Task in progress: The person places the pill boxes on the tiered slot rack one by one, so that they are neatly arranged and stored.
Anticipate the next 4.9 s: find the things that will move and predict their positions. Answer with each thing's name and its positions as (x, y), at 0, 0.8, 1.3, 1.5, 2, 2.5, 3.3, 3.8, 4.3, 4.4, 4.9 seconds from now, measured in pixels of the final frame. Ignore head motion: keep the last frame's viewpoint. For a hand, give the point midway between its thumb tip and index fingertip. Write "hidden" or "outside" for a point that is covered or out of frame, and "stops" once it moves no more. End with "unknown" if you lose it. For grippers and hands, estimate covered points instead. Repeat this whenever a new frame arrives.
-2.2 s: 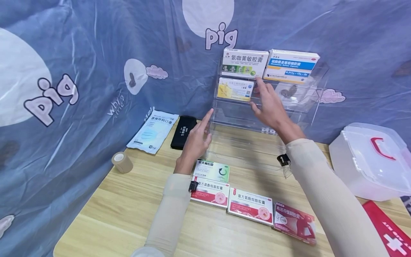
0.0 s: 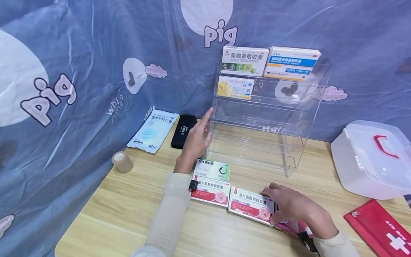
white and red pill box: (251, 206) (248, 209) (244, 203) (244, 201) (249, 191) (264, 167) (303, 111) (305, 78) (294, 80) (289, 86) (279, 91)
right hand: (271, 212) (269, 213) (262, 196) (263, 194) (270, 185) (289, 166) (336, 113) (338, 74) (325, 74) (320, 79) (311, 82)

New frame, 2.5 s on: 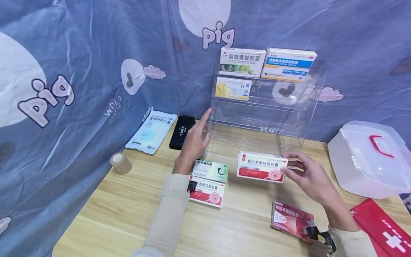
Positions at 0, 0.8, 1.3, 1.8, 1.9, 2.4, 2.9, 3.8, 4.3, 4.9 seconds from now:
white and red pill box: (262, 167) (300, 112) (301, 79) (291, 81) (286, 87) (276, 92) stops
right hand: (287, 166) (332, 114) (334, 75) (321, 75) (316, 80) (308, 83) (302, 84) (321, 101) (325, 159) (315, 218)

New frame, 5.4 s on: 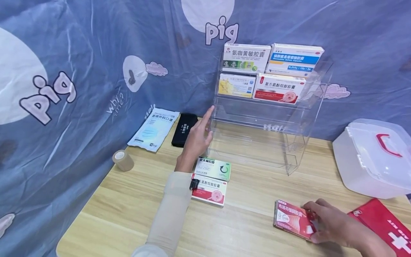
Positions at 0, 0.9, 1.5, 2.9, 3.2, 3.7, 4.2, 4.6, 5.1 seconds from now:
dark red pill box: (295, 220) (288, 222) (285, 207) (278, 112) (273, 104) (255, 112) (236, 109) (232, 108) (232, 108)
right hand: (312, 227) (304, 224) (307, 203) (302, 111) (295, 101) (276, 105) (259, 103) (254, 103) (257, 108)

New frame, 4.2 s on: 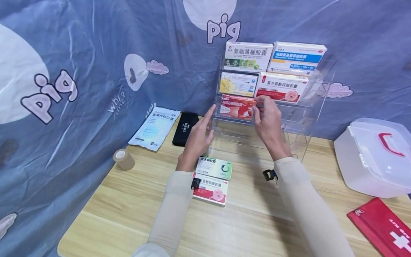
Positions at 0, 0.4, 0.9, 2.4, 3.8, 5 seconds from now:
green and white pill box: (214, 168) (214, 168) (214, 168) (214, 168) (226, 174) (271, 129)
right hand: (261, 102) (256, 102) (259, 107) (234, 171) (243, 178) (296, 129)

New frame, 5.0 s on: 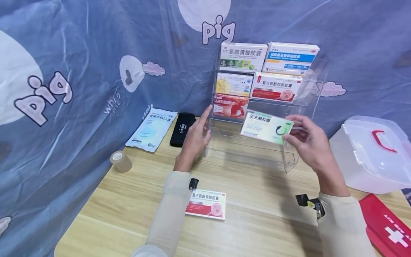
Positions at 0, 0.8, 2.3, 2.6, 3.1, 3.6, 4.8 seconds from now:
green and white pill box: (266, 128) (274, 110) (270, 112) stops
white and red pill box: (205, 204) (205, 204) (205, 204) (205, 204) (205, 204) (207, 203) (222, 206)
right hand: (291, 128) (302, 104) (292, 117) (259, 144) (229, 197) (224, 206) (238, 213)

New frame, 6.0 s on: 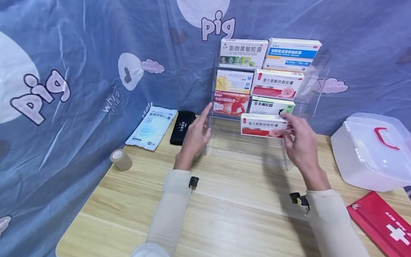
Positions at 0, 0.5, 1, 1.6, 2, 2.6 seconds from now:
white and red pill box: (264, 126) (242, 128) (231, 127) stops
right hand: (288, 123) (263, 126) (254, 126) stops

